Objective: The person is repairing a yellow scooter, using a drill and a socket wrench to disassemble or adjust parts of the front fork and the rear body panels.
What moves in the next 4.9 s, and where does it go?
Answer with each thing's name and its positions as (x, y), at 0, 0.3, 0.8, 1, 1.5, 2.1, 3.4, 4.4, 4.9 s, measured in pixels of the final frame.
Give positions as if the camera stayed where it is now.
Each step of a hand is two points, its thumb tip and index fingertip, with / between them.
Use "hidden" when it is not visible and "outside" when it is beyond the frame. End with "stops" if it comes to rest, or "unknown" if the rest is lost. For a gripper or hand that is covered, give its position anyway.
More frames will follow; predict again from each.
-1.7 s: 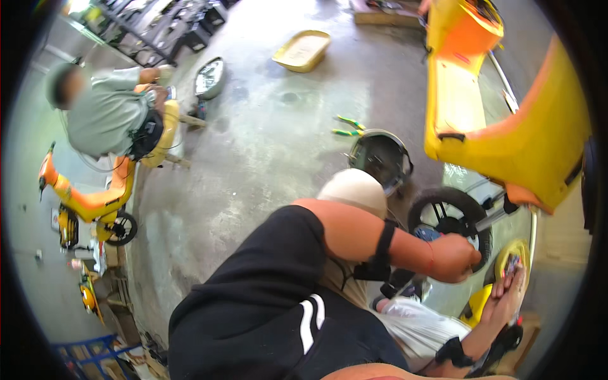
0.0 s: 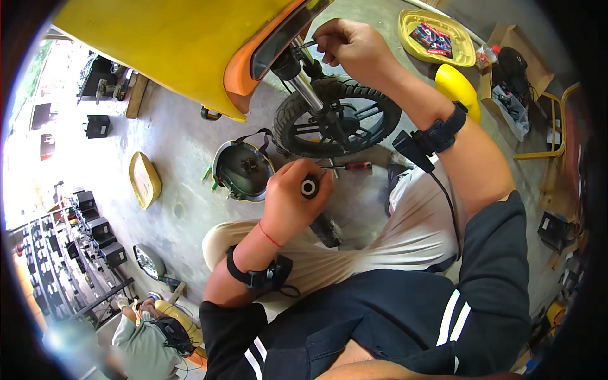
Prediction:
blue and black cordless drill: (317, 211) (319, 210) (323, 209) (321, 209) (322, 204) (323, 205) (303, 196) (240, 201) (249, 190)
thin metal driver bit: (306, 45) (303, 47) (304, 45) (300, 46) (305, 52) (299, 56) hidden hidden hidden
left hand: (330, 175)/(318, 177) (334, 173)/(322, 177) (335, 173)/(324, 176) (331, 173)/(322, 175) (328, 169)/(318, 174) (331, 171)/(320, 176) (309, 151)/(298, 156) (222, 157)/(219, 164) (233, 144)/(229, 151)
right hand: (324, 38)/(318, 37) (317, 42)/(313, 40) (319, 41)/(309, 35) (324, 45)/(309, 41) (322, 49)/(315, 46) (320, 55)/(312, 50) (363, 46)/(367, 56) (308, 160)/(307, 161) (349, 174)/(350, 172)

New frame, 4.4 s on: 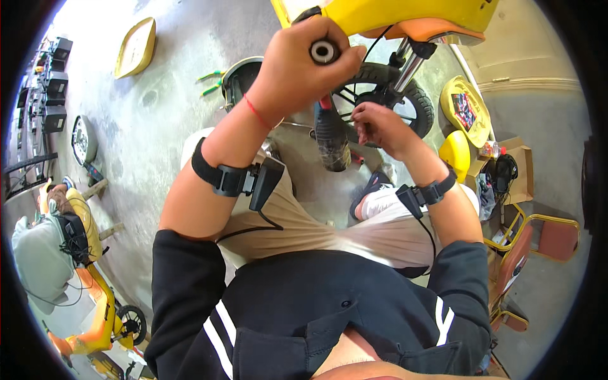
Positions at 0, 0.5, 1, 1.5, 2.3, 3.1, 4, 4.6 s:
blue and black cordless drill: (326, 103) (344, 99) (332, 104) (343, 97) (406, 146) (424, 143) (419, 175) (401, 188)
left hand: (358, 53)/(341, 56) (376, 54)/(361, 55) (365, 32)/(348, 41) (361, 35)/(347, 45) (381, 55)/(380, 77) (433, 142)/(433, 106) (429, 153)/(449, 96) (422, 100)/(414, 120)
right hand: (358, 118)/(354, 119) (355, 157)/(354, 156) (320, 154)/(324, 149) (383, 112)/(333, 117) (379, 174)/(376, 149) (402, 154)/(430, 128) (389, 171)/(404, 151) (378, 177)/(387, 159)

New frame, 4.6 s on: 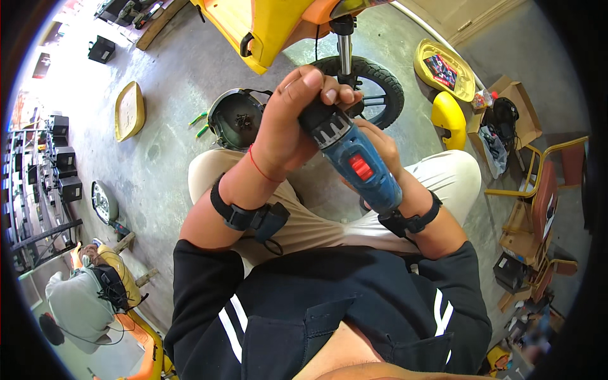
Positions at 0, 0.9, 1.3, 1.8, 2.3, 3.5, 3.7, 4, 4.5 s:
blue and black cordless drill: (350, 155) (341, 168) (361, 157) (359, 164) (362, 165) (345, 146) (341, 137) stops
left hand: (312, 71)/(316, 90) (326, 87)/(318, 96) (356, 130)/(333, 117) (394, 151)/(369, 138) (394, 152)/(371, 139) (374, 119)/(353, 111) (357, 99)/(339, 93) (360, 100)/(342, 93) (362, 105)/(342, 100)
right hand: (341, 156)/(339, 136) (345, 153)/(343, 139) (339, 176)/(332, 146) (379, 172)/(352, 142) (381, 172)/(350, 145) (385, 167)/(341, 157) (386, 129)/(343, 133) (388, 140)/(359, 152) (384, 146)/(363, 155)

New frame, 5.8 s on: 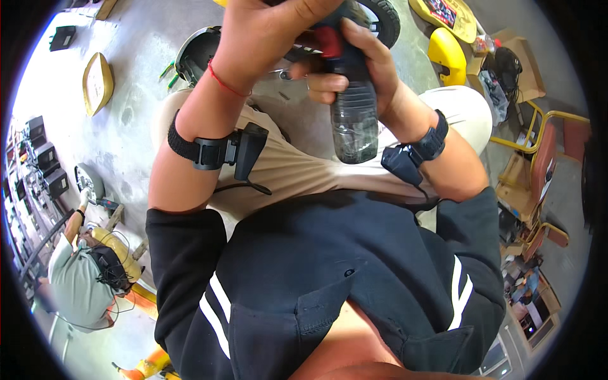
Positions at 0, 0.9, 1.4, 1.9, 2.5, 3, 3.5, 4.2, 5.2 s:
blue and black cordless drill: (337, 43) (153, 30) (151, 30) (178, 13) (315, 37) (312, 34) (312, 38) (318, 48) (310, 48)
thin metal driver bit: hidden hidden hidden hidden outside (347, 2) outside (299, 5) outside
left hand: outside (113, 22)/outside (121, 30)/outside outside (344, 26)/(329, 2) (346, 22)/outside outside outside/(324, 1) outside
right hand: (364, 10)/(294, 34) (294, 38)/(294, 52) (283, 99)/(287, 99) (293, 82)/(291, 80) outside (344, 6)/outside (314, 48)/(291, 60) (309, 63)/(308, 74) (327, 28)/(293, 64)

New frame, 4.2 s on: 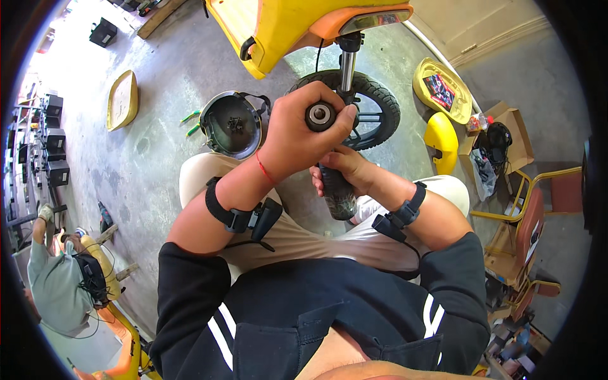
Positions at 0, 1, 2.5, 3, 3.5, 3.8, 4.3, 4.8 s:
blue and black cordless drill: (327, 147) (321, 148) (315, 144) (315, 144) (320, 149) (326, 159) (323, 212) (314, 161)
thin metal driver bit: (319, 113) (306, 109) (303, 110) (303, 107) (313, 112) (317, 123) hidden hidden
left hand: (353, 113)/(338, 112) (344, 107)/(331, 107) (334, 101)/(320, 103) (334, 97)/(322, 100) (342, 106)/(333, 95) (343, 127)/(348, 114) (320, 228)/(324, 227) (316, 117)/(314, 115)
right hand: (317, 156)/(315, 163) (337, 128)/(305, 154) (312, 157)/(306, 124) (310, 155)/(312, 122) (305, 176)/(307, 129) (318, 187)/(314, 174) (316, 236)/(282, 210) (308, 170)/(308, 141)

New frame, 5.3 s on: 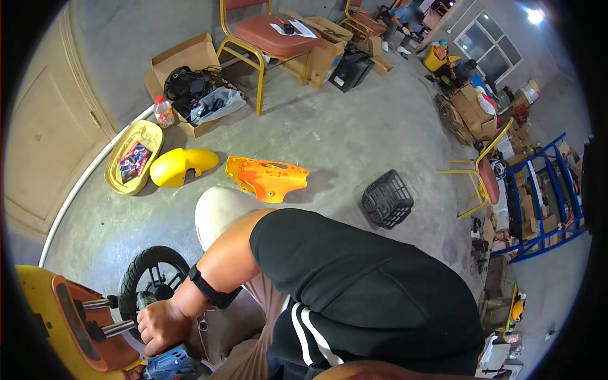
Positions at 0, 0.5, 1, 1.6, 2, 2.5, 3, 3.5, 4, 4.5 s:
blue and black cordless drill: (173, 365) (156, 359) (160, 369) (174, 370) (175, 378) (174, 371) (169, 366) (176, 352) (156, 342) (163, 350)
left hand: (131, 374)/(121, 371) (125, 372)/(115, 372) (125, 379)/(116, 374) outside/(127, 378) outside outside outside (124, 379)/outside outside outside
right hand: (163, 353)/(155, 350) (179, 363)/(159, 359) (57, 43)/(53, 52) (236, 115)/(232, 104) (242, 112)/(237, 103) (115, 172)/(94, 154) (196, 367)/(167, 363) (191, 374)/(173, 369) (182, 363)/(184, 368) (184, 354)/(191, 370)

